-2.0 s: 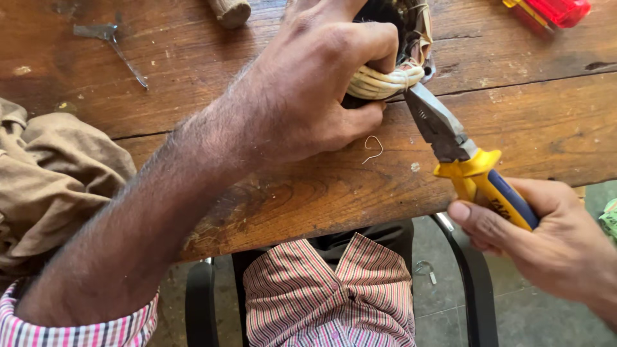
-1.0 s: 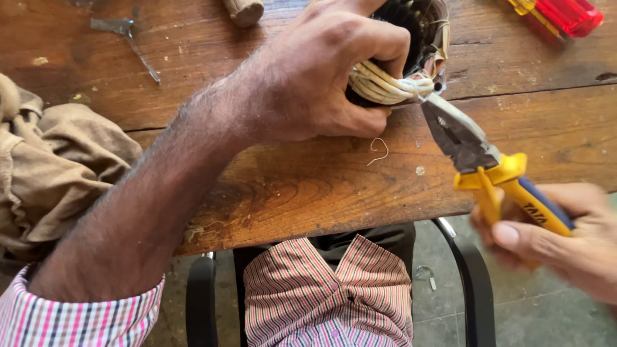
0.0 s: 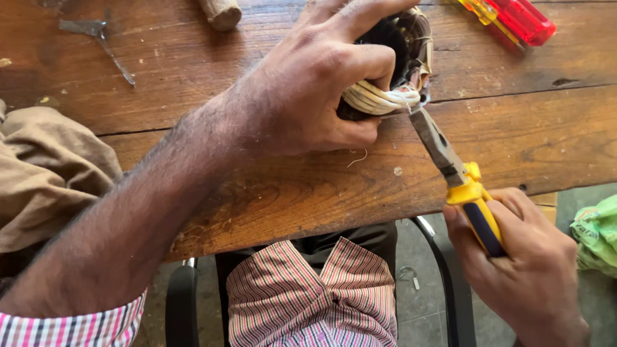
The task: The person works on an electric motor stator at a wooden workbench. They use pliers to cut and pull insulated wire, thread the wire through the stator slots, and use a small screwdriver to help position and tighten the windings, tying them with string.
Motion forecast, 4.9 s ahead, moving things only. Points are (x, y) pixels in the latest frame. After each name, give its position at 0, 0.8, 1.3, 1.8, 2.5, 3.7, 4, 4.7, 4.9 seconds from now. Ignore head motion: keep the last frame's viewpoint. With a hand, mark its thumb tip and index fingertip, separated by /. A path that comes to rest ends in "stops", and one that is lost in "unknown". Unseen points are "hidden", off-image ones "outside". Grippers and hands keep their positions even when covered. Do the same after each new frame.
yellow-handled pliers: (465, 187) (480, 164) (483, 179) (471, 187) (488, 168) (521, 145) (519, 136) (528, 72) (530, 97)
motor stator with cream lead wires: (386, 60) (386, 62) (379, 69) (382, 64) (387, 31) (399, 19) (392, 31) stops
left hand: (365, 127)/(363, 90) (370, 128)/(370, 90) (371, 132)/(361, 91) (387, 120)/(372, 88) (383, 96)/(374, 81) (392, 108)/(376, 75) (388, 116)/(378, 79) (372, 129)/(370, 87) (367, 128)/(366, 85)
right hand: (453, 216)/(466, 211) (466, 196)/(491, 175) (468, 207)/(497, 194) (516, 223)/(487, 254) (550, 182)/(548, 247) (535, 188)/(552, 163) (524, 167)/(560, 150) (579, 28)/(616, 11) (596, 49)/outside

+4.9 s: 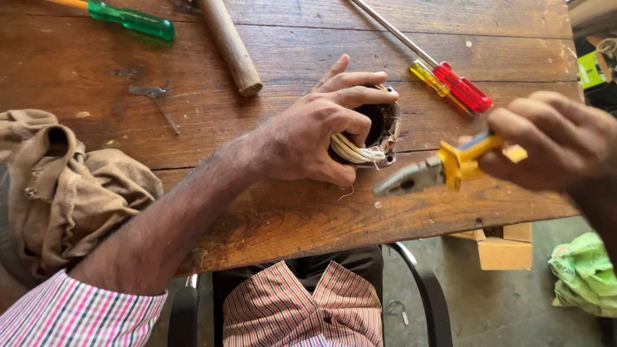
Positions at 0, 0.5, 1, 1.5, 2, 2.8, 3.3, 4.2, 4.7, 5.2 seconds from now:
yellow-handled pliers: (450, 164) (429, 217) (430, 213) (427, 217) (430, 213) (489, 219) (414, 196) (398, 189) (404, 186) (421, 169)
motor stator with cream lead wires: (363, 121) (362, 119) (358, 119) (358, 117) (356, 116) (343, 95) (343, 96) (339, 94) (340, 93) (337, 99)
left hand: (346, 180)/(345, 153) (368, 170)/(360, 150) (362, 166)/(357, 147) (363, 169)/(356, 148) (359, 164)/(353, 146) (344, 142)/(336, 120) (344, 141)/(338, 118) (340, 139)/(333, 120) (345, 137)/(340, 124) (340, 150)/(331, 128)
right hand: (484, 138)/(495, 127) (455, 246)/(424, 251) (461, 236)/(428, 253) (447, 245)/(437, 250) (417, 255)/(435, 248) (469, 203)/(497, 177) (435, 226)/(407, 226) (424, 206)/(406, 233) (418, 204)/(409, 234) (414, 200)/(410, 199)

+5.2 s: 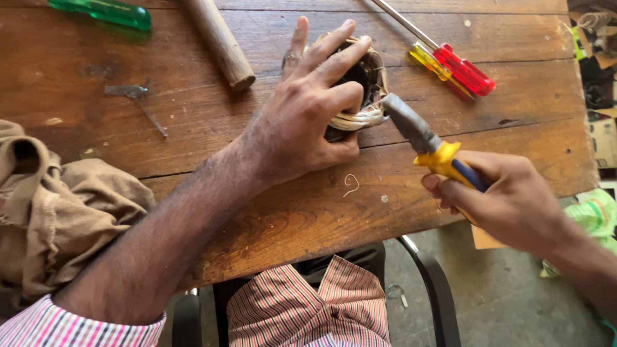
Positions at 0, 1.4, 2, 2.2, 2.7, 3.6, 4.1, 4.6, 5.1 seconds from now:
yellow-handled pliers: (439, 156) (444, 83) stops
motor stator with cream lead wires: (347, 85) (359, 79) (353, 78) (351, 81) (353, 81) (351, 82) (353, 80) (352, 85) (354, 87)
left hand: (352, 141)/(342, 117) (356, 104)/(355, 102) (356, 101)/(352, 96) (366, 97)/(357, 84) (368, 88)/(359, 74) (364, 85)/(359, 70) (381, 140)/(371, 115) (353, 141)/(377, 112) (364, 110)/(370, 99)
right hand: (433, 190)/(426, 189) (377, 125)/(399, 117) (379, 115)/(393, 110) (381, 116)/(392, 116) (377, 114)/(394, 108) (381, 110)/(400, 106) (413, 106)/(412, 47) (420, 83)/(434, 63) (404, 85)/(422, 76)

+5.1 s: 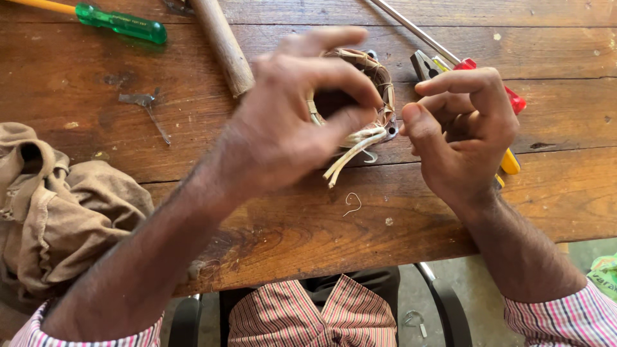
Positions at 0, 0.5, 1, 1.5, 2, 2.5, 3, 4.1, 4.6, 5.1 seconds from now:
left hand: (363, 128)/(368, 117) (352, 118)/(339, 112) (363, 113)/(339, 101) (335, 178)/(343, 163) (391, 163)/(369, 142) (376, 171)/(350, 131) (378, 156)/(342, 139) (379, 154)/(360, 131) (376, 157)/(362, 137) (357, 99)/(344, 91)
right hand: (412, 102)/(433, 92) (376, 154)/(383, 122) (366, 159)/(375, 127) (436, 90)/(430, 57) (400, 137)/(416, 99) (407, 139)/(414, 120) (423, 123)/(448, 100) (383, 170)/(395, 151) (412, 129)/(418, 125) (466, 138)/(473, 123)

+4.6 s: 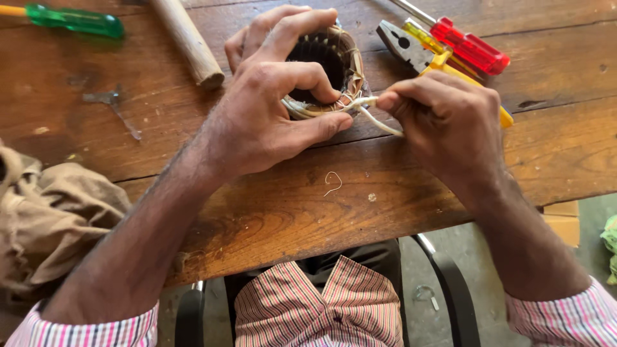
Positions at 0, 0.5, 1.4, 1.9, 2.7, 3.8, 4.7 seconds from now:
motor stator with cream lead wires: (320, 71) (314, 77) (321, 76) (310, 84) (326, 76) (320, 76) (309, 79)
left hand: (345, 126)/(329, 107) (315, 66)/(303, 60) (350, 91)/(345, 79) (325, 61)/(319, 9) (343, 103)/(334, 96) (332, 108)/(332, 93) (308, 93)/(318, 52)
right hand: (381, 94)/(387, 89) (429, 95)/(434, 77) (367, 123)/(371, 116) (361, 122)/(366, 114) (369, 122)/(374, 114) (362, 136)/(350, 114) (378, 111)/(388, 107)

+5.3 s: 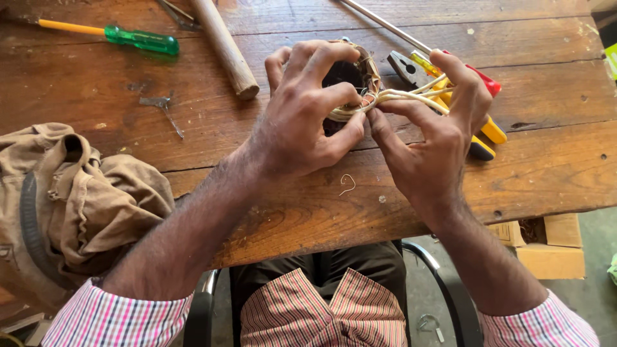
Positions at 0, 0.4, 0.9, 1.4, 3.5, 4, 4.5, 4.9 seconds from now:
motor stator with cream lead wires: (341, 83) (345, 87) (343, 90) (345, 91) hidden hidden (337, 85) (348, 114)
right hand: (371, 115)/(380, 104) (368, 116)/(383, 111) (363, 127)/(380, 110) (376, 115)/(383, 109) unknown

